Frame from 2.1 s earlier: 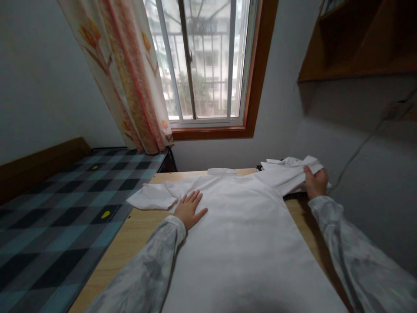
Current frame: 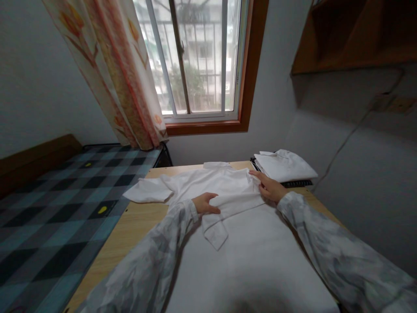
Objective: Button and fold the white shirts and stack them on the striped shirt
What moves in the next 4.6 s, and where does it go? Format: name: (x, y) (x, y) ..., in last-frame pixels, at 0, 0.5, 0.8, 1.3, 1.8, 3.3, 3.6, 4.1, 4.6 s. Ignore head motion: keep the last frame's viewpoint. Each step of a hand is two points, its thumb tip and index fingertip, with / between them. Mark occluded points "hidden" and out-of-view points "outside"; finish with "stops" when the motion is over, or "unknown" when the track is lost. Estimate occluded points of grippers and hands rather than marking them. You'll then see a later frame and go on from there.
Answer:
white long-sleeved shirt: (235, 235) (230, 236) (228, 236) (227, 237) (224, 237) stops
left hand: (222, 215)/(221, 207) (210, 211)/(198, 214) (206, 196)/(195, 200) (186, 207)/(186, 208) (188, 215)/(179, 216) (183, 217)/(177, 221) (183, 218)/(175, 222) (183, 214)/(170, 221) (182, 216)/(171, 222)
right hand: (259, 186)/(249, 174) (244, 186)/(237, 181) (244, 174)/(241, 172) (245, 188)/(246, 174) (246, 181)/(243, 173) (244, 165)/(244, 166) (244, 176)/(247, 168) (256, 177)/(255, 178) (256, 180)/(256, 181)

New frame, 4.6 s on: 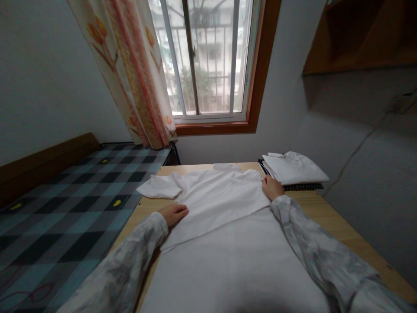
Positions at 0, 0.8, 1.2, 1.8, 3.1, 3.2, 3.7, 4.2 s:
white long-sleeved shirt: (229, 236) (230, 236) (229, 237) (230, 238) (230, 233) (230, 231) (226, 224) (224, 221)
right hand: (263, 180)/(263, 181) (270, 194)/(271, 198) (267, 194)/(273, 197) (273, 199)/(275, 203) (255, 212)/(253, 196) (254, 211)/(252, 195) (241, 190)/(242, 180) (244, 174)/(250, 167)

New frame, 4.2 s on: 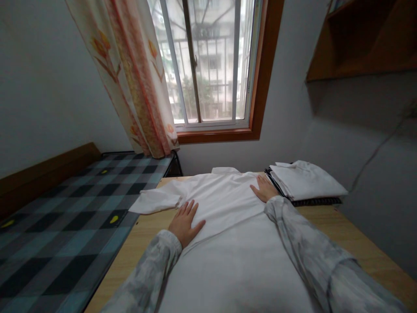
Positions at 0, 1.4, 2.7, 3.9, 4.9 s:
white long-sleeved shirt: (232, 240) (234, 250) (237, 256) (237, 251) (238, 242)
left hand: (203, 222)/(199, 204) (172, 205)/(168, 202) (206, 206)/(198, 186) unknown
right hand: (252, 185)/(257, 177) (263, 207)/(262, 193) (262, 197)/(258, 198) (281, 231)/(295, 239) (277, 227)/(283, 234)

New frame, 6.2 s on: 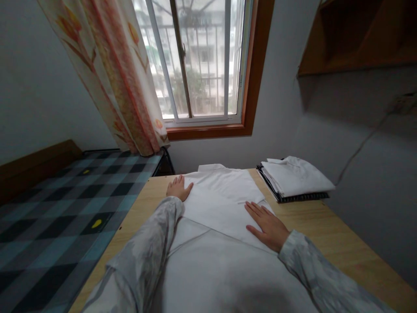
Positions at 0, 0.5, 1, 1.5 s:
left hand: (192, 183)/(185, 176) (182, 190)/(174, 189) (175, 202)/(172, 204) (176, 214)/(168, 222)
right hand: (248, 226)/(244, 205) (258, 217)/(254, 201) (256, 210)/(253, 196) (256, 210)/(252, 196)

